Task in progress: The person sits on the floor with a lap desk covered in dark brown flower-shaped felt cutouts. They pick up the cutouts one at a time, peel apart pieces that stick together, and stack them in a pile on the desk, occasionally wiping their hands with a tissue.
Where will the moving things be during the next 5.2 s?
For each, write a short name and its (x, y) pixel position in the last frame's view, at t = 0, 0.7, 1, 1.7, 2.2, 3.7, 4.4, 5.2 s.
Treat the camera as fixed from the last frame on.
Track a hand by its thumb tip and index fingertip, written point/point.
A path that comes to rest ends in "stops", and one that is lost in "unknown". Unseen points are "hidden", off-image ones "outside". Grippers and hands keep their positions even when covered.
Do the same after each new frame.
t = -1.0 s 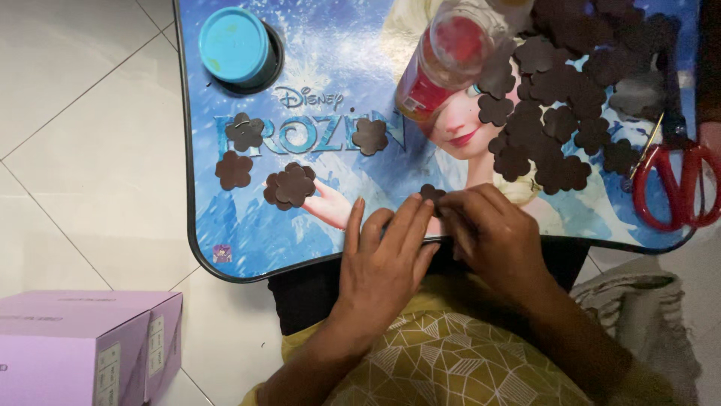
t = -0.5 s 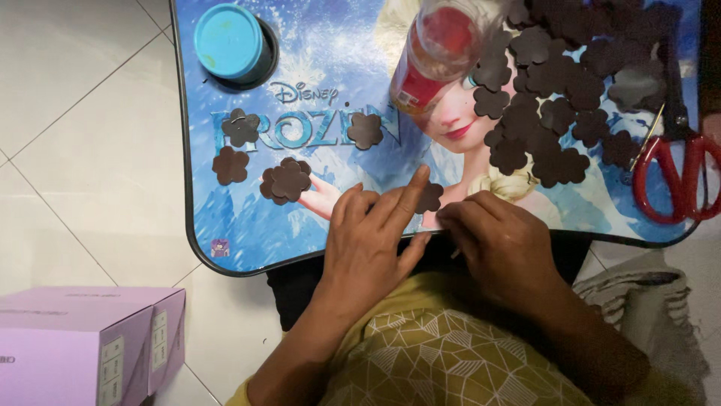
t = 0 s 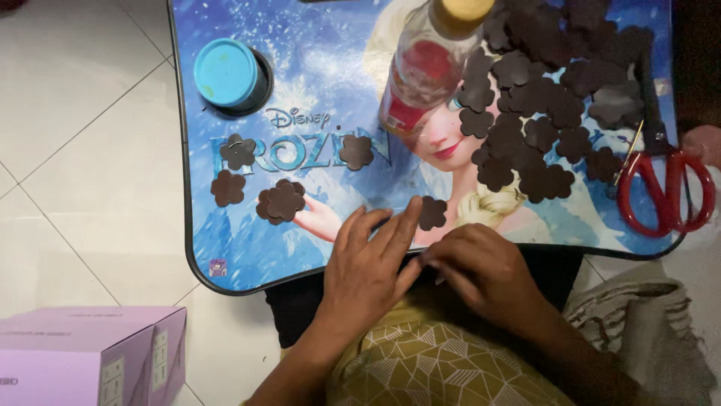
dark brown flower cutout: (286, 198) (286, 198) (282, 194) (310, 203) (388, 226) (388, 221) (403, 237) (403, 237)
crumpled grayish-white tissue: hidden (471, 224) (469, 223) (462, 230) (460, 231) (419, 247) (423, 243) (414, 253)
left hand: (417, 263)/(417, 197) (283, 213)/(258, 186) (302, 202)/(278, 176) (317, 207)/(310, 202) (389, 229)/(386, 206) (396, 234)/(391, 215) (414, 252)/(403, 216) (393, 246)/(405, 223)
right hand: (437, 265)/(433, 253) (497, 179)/(498, 175) (491, 184)/(490, 182) (475, 197)/(477, 190) (467, 207)/(465, 197) (418, 235)/(418, 223) (433, 237)/(430, 222) (430, 258)/(421, 238)

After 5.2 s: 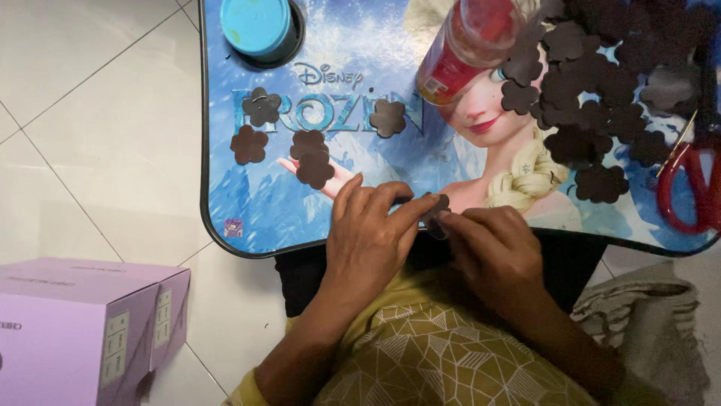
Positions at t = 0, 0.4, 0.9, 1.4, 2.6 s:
crumpled grayish-white tissue: (437, 229) (438, 232) (440, 236) hidden (475, 226)
left hand: (416, 221)/(432, 197) (418, 221)/(431, 197) (416, 212)/(409, 195) (413, 210)/(399, 208) (428, 240)/(432, 205)
right hand: (452, 236)/(447, 214) (442, 244)/(432, 222) (458, 243)/(452, 223) (439, 220)/(426, 195) (485, 208)/(482, 194)

